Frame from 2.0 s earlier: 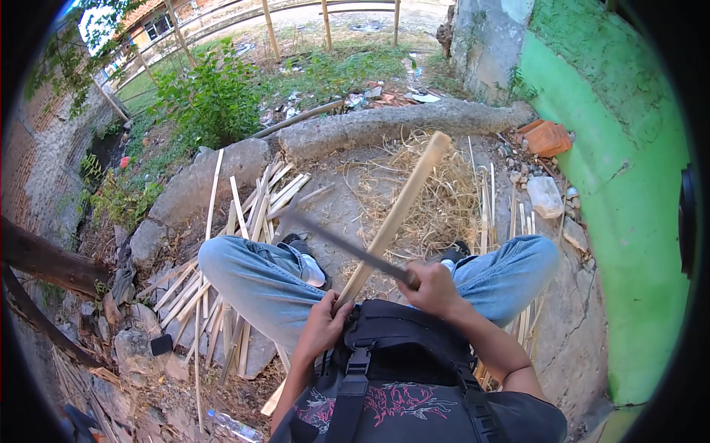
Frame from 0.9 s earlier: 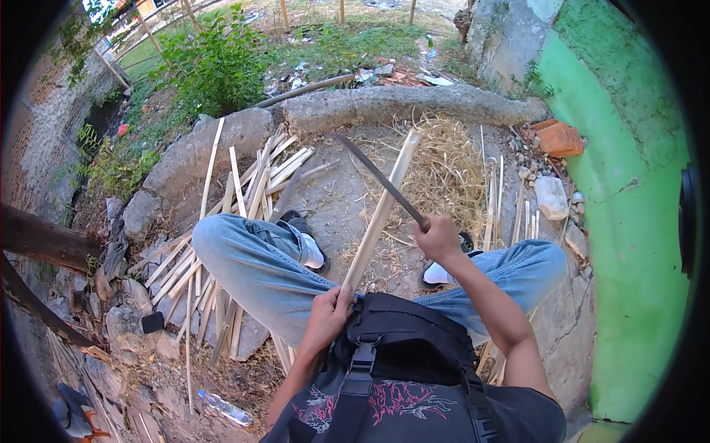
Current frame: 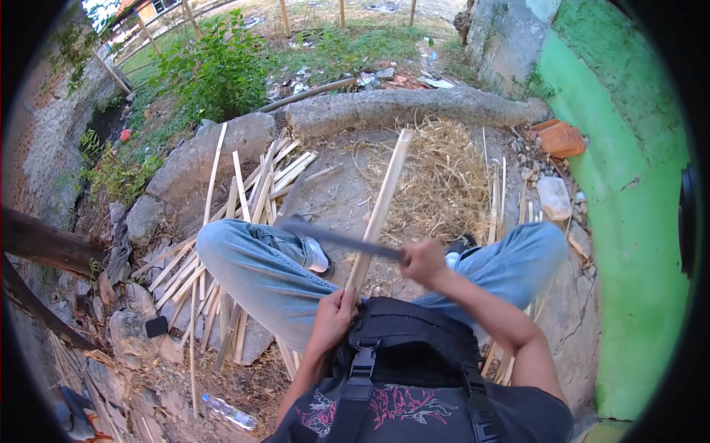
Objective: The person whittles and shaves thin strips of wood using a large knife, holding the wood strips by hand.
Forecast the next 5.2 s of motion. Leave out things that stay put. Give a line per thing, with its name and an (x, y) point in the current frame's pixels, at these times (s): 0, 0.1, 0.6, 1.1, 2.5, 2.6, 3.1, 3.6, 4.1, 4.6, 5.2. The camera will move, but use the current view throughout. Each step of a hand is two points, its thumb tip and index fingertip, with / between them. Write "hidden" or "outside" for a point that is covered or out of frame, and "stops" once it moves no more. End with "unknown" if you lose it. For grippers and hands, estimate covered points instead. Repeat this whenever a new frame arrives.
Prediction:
large knife: (344, 240) (366, 191) (321, 252) (382, 153) (492, 177) (495, 174) (511, 184) (508, 194) (496, 196) (487, 147) (484, 176)
pale bamboo strip: (357, 275) (354, 277) (339, 282) (345, 285) (360, 270) (369, 266) (394, 270) (380, 286) (365, 296) (377, 259) (366, 257)
left hand: (350, 284)/(356, 301) (347, 286)/(354, 304) (334, 291)/(345, 307) (340, 293)/(346, 309) (350, 287)/(348, 282) (363, 282)/(357, 267) (379, 295)/(366, 257) (324, 337)/(313, 323) (310, 332)/(306, 329) (360, 296)/(354, 270) (359, 270)/(361, 246)
right hand: (397, 253)/(404, 251) (399, 237)/(405, 236) (380, 251)/(385, 250) (405, 205)/(410, 208) (479, 174)/(482, 188) (484, 168)/(483, 189) (490, 177)/(486, 175) (490, 177)/(489, 185) (484, 180)/(487, 189) (462, 183)/(462, 191) (452, 191)/(464, 193)

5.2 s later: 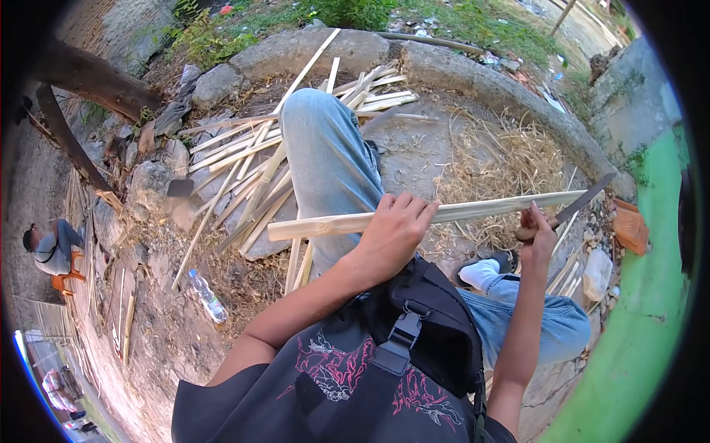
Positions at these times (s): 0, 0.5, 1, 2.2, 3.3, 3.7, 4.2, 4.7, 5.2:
large knife: (568, 210) (571, 222) (568, 202) (596, 359) (472, 375) (470, 372) (480, 399) (464, 389) (489, 430)
pale bamboo strip: (427, 215) (453, 217) (445, 210) hidden hidden hidden hidden hidden hidden
bamboo strip with a dark side: hidden hidden hidden (527, 360) (527, 360) (527, 360) (527, 360) (518, 360) (531, 378)
left hand: (418, 223)/(434, 200) (363, 233)/(367, 215) (454, 236)/(454, 195) (284, 125)/(271, 117) (380, 212)/(377, 183) (405, 241)/(395, 222) (408, 231)/(400, 217) (413, 234)/(402, 221) (420, 244)/(412, 229)
right hand: (534, 203)/(542, 213) (539, 206)/(545, 214) (527, 194)/(535, 203) (564, 358)/(552, 367) (447, 375)/(444, 384) (444, 374)/(442, 380) (460, 399)/(456, 405) (442, 401)/(435, 410) (459, 424)/(456, 431)

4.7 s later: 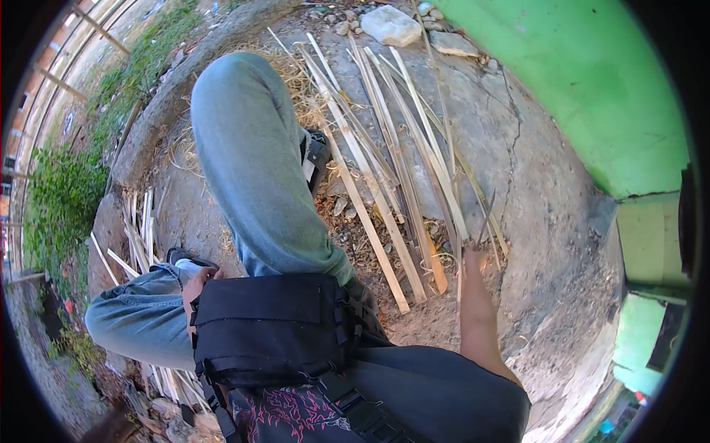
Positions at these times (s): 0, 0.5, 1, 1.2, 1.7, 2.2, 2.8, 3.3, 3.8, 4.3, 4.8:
large knife: (459, 210) (513, 205) (624, 191) (662, 225) (571, 221) (453, 113) (104, 92) (95, 107) (147, 203) (138, 190) (160, 172)
bamboo strip with a dark side: (435, 150) (445, 152) (496, 143) (512, 125) (451, 41) (187, 124) (194, 301) (178, 297) (180, 254) (182, 253) (184, 262)
left hand: (218, 269)/(210, 271) (226, 266)/(217, 265) (222, 264)/(216, 262) (215, 263)/(210, 258) (195, 260)/(197, 258) (135, 333)/(114, 335) (196, 350)/(169, 333) (174, 307)/(176, 307) (167, 245)/(181, 242) (168, 252)/(189, 253) (171, 252)/(188, 250)
right hand: (464, 240)/(473, 248) (488, 240)/(498, 245) (592, 215)/(601, 228) (627, 229)/(633, 241) (582, 188)/(578, 195) (413, 132)/(421, 135) (140, 182)/(152, 172) (138, 168)/(167, 153) (183, 185)/(189, 174) (165, 190)/(188, 198) (202, 178)/(207, 163)

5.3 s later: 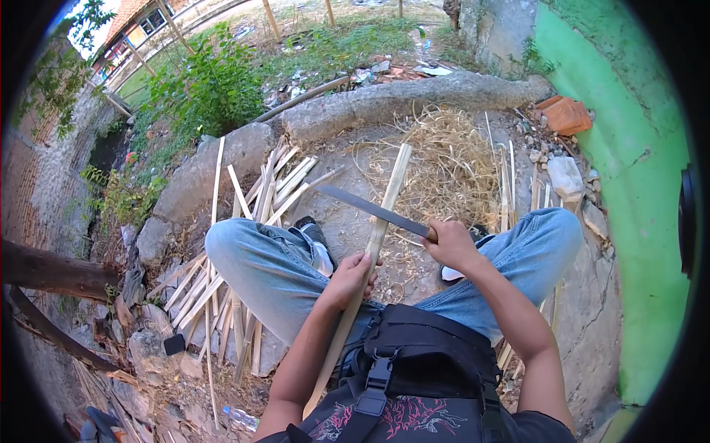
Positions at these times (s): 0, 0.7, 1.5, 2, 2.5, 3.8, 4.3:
large knife: (377, 210) (384, 202) (361, 233) (379, 209) (358, 229) (338, 247) (452, 172)
left hand: (370, 249)/(380, 261) (379, 256)/(388, 258) (380, 256)/(390, 266) (375, 256)/(381, 268) (367, 256)/(373, 271) (360, 252)/(365, 272) (362, 254)/(367, 271)
right hand: (422, 239)/(433, 236) (418, 240)/(430, 242) (404, 260)/(413, 257) (413, 241)/(416, 241) (412, 241)/(417, 240) (403, 257)/(409, 255) (444, 194)/(446, 202)

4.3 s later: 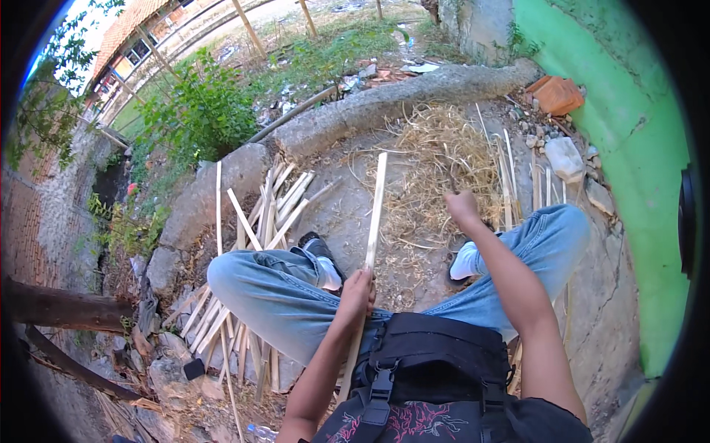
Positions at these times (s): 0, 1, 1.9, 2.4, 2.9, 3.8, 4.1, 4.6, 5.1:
large knife: (450, 172) (451, 157) (396, 219) (359, 258) (394, 199) (406, 196) (366, 238) (440, 186) (344, 268)
bamboo strip with a dark side: (367, 270) (375, 282) (378, 284) (383, 279) (378, 288) (381, 287) (376, 286) (378, 278) (382, 282)
left hand: (367, 264)/(374, 280) (384, 277)/(376, 284) (391, 278)/(382, 286) (383, 270)/(391, 285) (386, 270)/(389, 286) (384, 274)/(389, 289) (380, 273)/(385, 288) (385, 272)/(387, 282) (393, 278)/(393, 288)
right hand: (445, 194)/(448, 203) (449, 195)/(450, 203) (468, 192)/(472, 197) (414, 263)/(419, 260) (439, 218)/(444, 216) (431, 226)/(435, 225) (418, 238)/(421, 236) (438, 204)/(441, 212) (402, 274)/(407, 271)

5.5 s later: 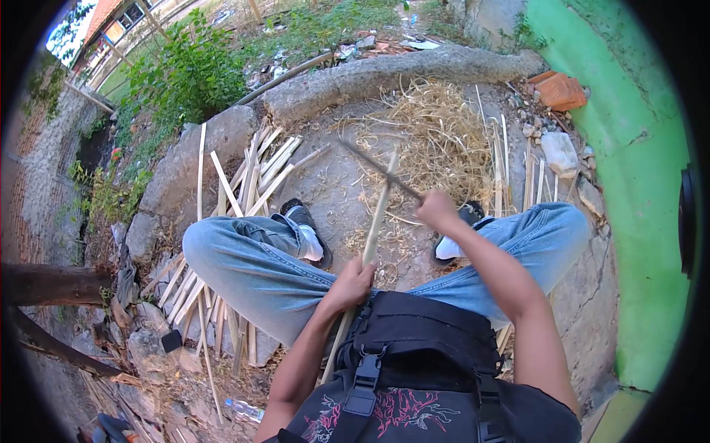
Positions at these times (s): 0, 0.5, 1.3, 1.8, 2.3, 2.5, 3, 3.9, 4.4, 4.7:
large knife: (383, 172) (337, 231) (332, 232) (426, 160) (339, 213) (328, 246) (346, 217) (390, 165) (432, 146) (408, 197)
left hand: (374, 256)/(369, 271) (371, 257)/(366, 272) (379, 258)/(373, 267) (376, 265)/(369, 271) (357, 239)/(368, 264) (365, 245)/(372, 266) (360, 237)/(367, 260) (360, 243)/(368, 264) (358, 238)/(366, 262) (366, 241)/(372, 259)
right hand: (413, 210)/(417, 210) (396, 237)/(399, 232) (388, 248)/(394, 247) (432, 193)/(439, 199) (387, 242)/(396, 244) (380, 261)/(388, 260) (389, 242)/(397, 241) (408, 207)/(413, 211) (426, 185)/(429, 194) (406, 208)/(413, 215)

